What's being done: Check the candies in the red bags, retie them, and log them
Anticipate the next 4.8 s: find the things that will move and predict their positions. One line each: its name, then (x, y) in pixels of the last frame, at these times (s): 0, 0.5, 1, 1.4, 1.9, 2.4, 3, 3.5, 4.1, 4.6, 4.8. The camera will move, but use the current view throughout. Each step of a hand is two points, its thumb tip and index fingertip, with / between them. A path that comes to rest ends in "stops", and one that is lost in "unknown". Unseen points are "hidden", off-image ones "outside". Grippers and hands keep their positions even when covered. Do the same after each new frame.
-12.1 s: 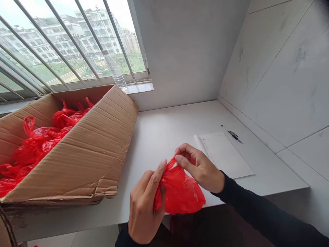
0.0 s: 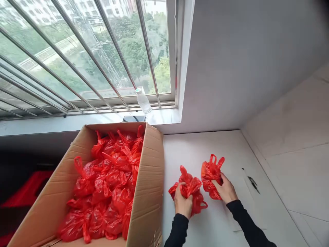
red plastic bag of wrapped candies: (177, 193) (179, 184) (192, 216) (203, 239) (200, 219) (204, 222) (218, 232) (215, 230) (210, 234) (224, 243) (220, 243)
knotted red bag with loop handle: (195, 199) (198, 190) stops
small knotted red bag: (187, 180) (194, 164) stops
left hand: (187, 187)/(183, 183) (184, 188)/(174, 179) (197, 220)/(182, 207) (201, 240)/(197, 233) (200, 221)/(194, 212) (203, 228)/(195, 216) (219, 244)/(209, 230) (203, 229)/(199, 223) (190, 232)/(181, 220) outside/(198, 246) outside

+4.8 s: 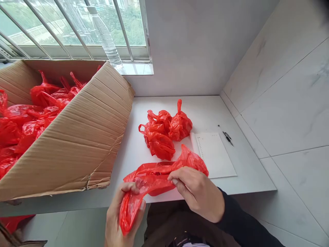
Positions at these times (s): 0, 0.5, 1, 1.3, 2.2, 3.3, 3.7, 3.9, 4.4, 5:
red plastic bag of wrapped candies: (162, 177) (164, 181) (159, 181) (159, 184) (160, 183) (156, 185) (157, 185) (160, 185) (160, 183) (164, 179)
left hand: (142, 198)/(136, 193) (146, 188)/(141, 180) (132, 176)/(137, 168) (131, 175)/(137, 166) (133, 177)/(139, 167) (123, 186)/(134, 191) (125, 185)/(135, 190) (131, 186)/(139, 191) (134, 184)/(140, 187) (157, 182)/(147, 166)
right hand: (178, 185)/(169, 187) (178, 168)/(173, 154) (171, 171)/(169, 169) (170, 174)/(163, 173) (172, 173)/(167, 173) (170, 180)/(166, 178) (175, 177)/(169, 171) (176, 175)/(173, 168) unknown

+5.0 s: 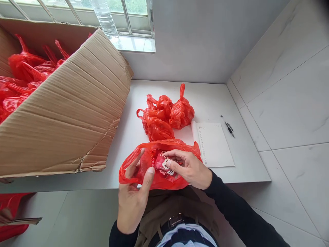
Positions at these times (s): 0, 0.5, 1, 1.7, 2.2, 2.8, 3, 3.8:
red plastic bag of wrapped candies: (160, 165) (160, 165) (157, 164) (154, 164) (157, 163) (156, 182) (155, 189) (168, 196)
left hand: (153, 169)/(143, 152) (151, 169)/(134, 152) (152, 169)/(125, 152) (141, 167)/(120, 154) unknown
right hand: (168, 163)/(161, 157) (173, 157)/(168, 152) (160, 167)/(152, 162) (181, 163)/(174, 155) (190, 150)/(188, 141) (199, 154)/(202, 154) (212, 157)/(199, 152) (185, 168)/(178, 160)

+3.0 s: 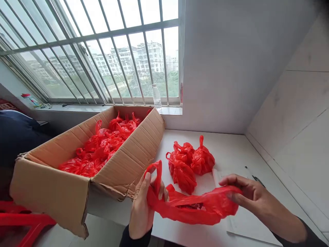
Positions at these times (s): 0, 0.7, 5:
red plastic bag of wrapped candies: (189, 204) (195, 211) (189, 210)
left hand: (150, 175)/(160, 169) (184, 193)/(187, 188) outside
right hand: (227, 191)/(220, 190) (207, 192)/(203, 187) outside

